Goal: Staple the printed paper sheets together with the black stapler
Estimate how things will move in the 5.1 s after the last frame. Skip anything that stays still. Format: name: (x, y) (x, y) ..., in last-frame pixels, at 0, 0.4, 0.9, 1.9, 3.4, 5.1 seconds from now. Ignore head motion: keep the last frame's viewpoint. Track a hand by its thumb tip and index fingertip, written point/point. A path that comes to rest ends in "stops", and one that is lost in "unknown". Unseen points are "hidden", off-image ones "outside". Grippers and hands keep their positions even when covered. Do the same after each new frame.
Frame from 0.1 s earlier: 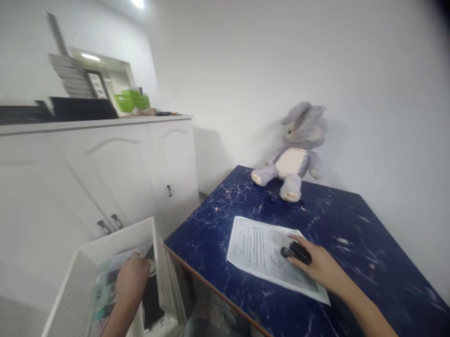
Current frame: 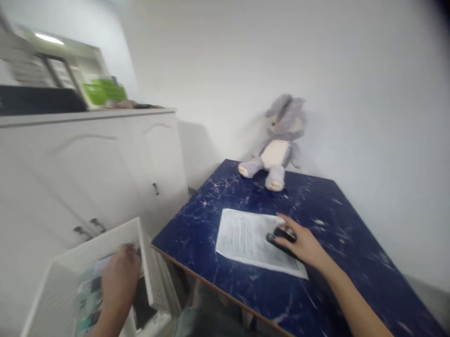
black stapler: (281, 238) (282, 237) (285, 240) (284, 238) (284, 238) (300, 223)
left hand: (133, 256)/(136, 252) (247, 213)/(253, 215) (257, 222)/(262, 224) (259, 225)/(265, 225) (258, 223)/(264, 223) (260, 223)/(267, 221)
right hand: (278, 234)/(278, 216) (280, 244)/(278, 232) (289, 224)/(280, 217) (321, 227)/(313, 224) (312, 228)/(302, 222) (300, 221)/(300, 219)

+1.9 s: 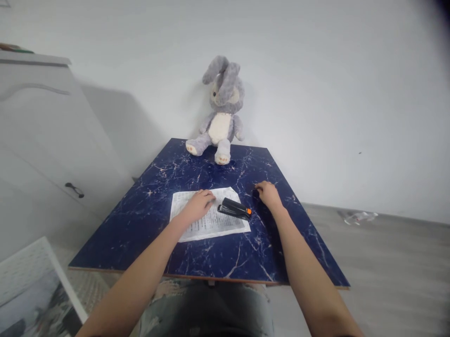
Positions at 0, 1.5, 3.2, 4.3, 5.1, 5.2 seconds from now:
black stapler: (235, 209) (235, 209) (243, 190) (227, 201) stops
left hand: (211, 202)/(216, 200) (209, 200)/(215, 199) (211, 200)/(217, 196) (208, 191)/(214, 192) (203, 181)/(213, 189) (203, 181)/(213, 189)
right hand: (259, 189)/(254, 188) (253, 192)/(246, 189) (242, 189)/(242, 187) (229, 200)/(228, 199) (237, 200)/(231, 194) (230, 207)/(226, 197)

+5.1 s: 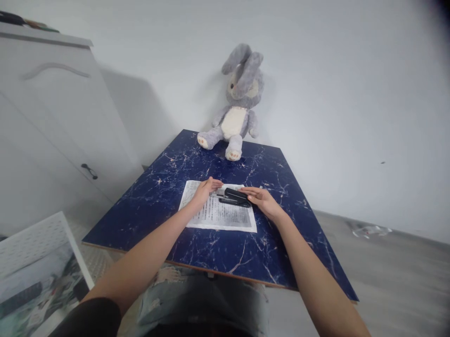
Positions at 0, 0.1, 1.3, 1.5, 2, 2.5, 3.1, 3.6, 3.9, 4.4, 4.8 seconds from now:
black stapler: (235, 198) (235, 197) (240, 188) (233, 193) (249, 210) (253, 212) (253, 212) (253, 212) (253, 212) (250, 211) (250, 210)
left hand: (213, 174)/(222, 184) (214, 174)/(222, 184) (212, 178)/(213, 181) (206, 170)/(203, 181) (215, 177)/(212, 181) (236, 177)/(233, 177) (243, 190)/(244, 186) (246, 195)/(242, 191) (244, 197)/(242, 193) (235, 203)/(238, 201) (233, 207)/(238, 207)
right hand: (247, 197)/(240, 190) (239, 203)/(235, 192) (246, 193)/(242, 186) (238, 199)/(237, 192) (253, 222)/(250, 211) (267, 191)/(266, 190) (249, 196)/(245, 189) (248, 196)/(245, 194) (247, 197)/(246, 195) (244, 217)/(243, 210) (245, 214)/(244, 210)

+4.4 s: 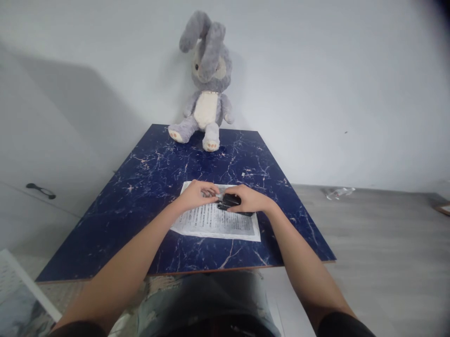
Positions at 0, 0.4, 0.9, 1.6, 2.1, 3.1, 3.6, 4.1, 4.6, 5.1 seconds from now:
black stapler: (233, 203) (234, 202) (234, 201) (234, 202) (233, 200) (231, 200) (230, 201) (231, 201) (231, 201) (257, 173)
left hand: (217, 198)/(220, 195) (216, 203)/(221, 201) (216, 203)/(221, 202) (209, 204)/(214, 200) (211, 199)/(215, 198) unknown
right hand: (228, 211)/(226, 203) (229, 207)/(227, 203) (229, 208)/(227, 203) (229, 208)/(228, 203) (228, 207)/(225, 200) (227, 207)/(228, 202) (227, 207)/(229, 203) (227, 207)/(227, 203) (227, 207)/(229, 202) (255, 167)/(259, 166)

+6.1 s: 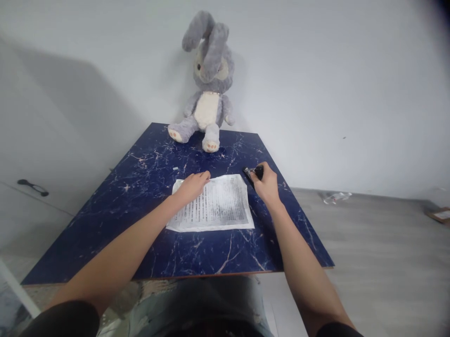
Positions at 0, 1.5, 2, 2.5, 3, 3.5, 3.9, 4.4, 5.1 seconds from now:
black stapler: (255, 175) (247, 190) (244, 191) (243, 192) (244, 192) (243, 193) (241, 194) (242, 192) (269, 170)
printed paper sheets: (211, 203) (201, 205) (202, 205) (205, 203) (209, 206) (210, 206) (210, 207) (210, 208) (212, 202)
left hand: (207, 181)/(209, 181) (199, 179)/(201, 182) (199, 178)/(202, 181) (201, 177)/(204, 180) (205, 180)/(208, 183) (207, 180)/(209, 184) (206, 181)/(210, 184) (206, 181)/(209, 183) (216, 195)/(217, 184)
right hand: (253, 173)/(256, 171) (246, 194)/(244, 191) (241, 196)/(241, 193) (242, 198)/(237, 193) (239, 196)/(241, 194) (238, 180)/(242, 191) (236, 183)/(239, 191) (235, 183)/(237, 189) (262, 173)/(264, 172)

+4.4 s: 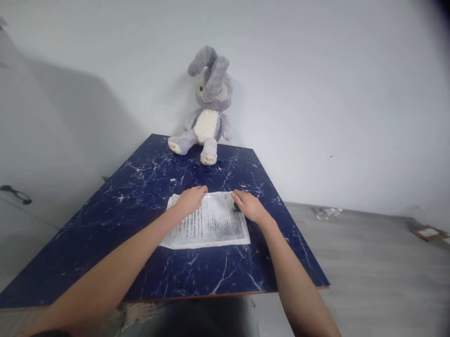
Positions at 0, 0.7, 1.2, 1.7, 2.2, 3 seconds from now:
black stapler: (238, 205) (264, 184) (218, 201) (220, 206) (218, 200) (213, 197)
left hand: (203, 193)/(206, 195) (212, 207)/(214, 196) (204, 185)/(209, 186) (203, 184)/(211, 190) (194, 183)/(203, 185) (204, 187)/(206, 185)
right hand: (232, 196)/(234, 202) (257, 186)/(260, 185) (217, 209)/(218, 202) (233, 211)/(220, 199) (229, 205)/(213, 195) (221, 201)/(211, 197)

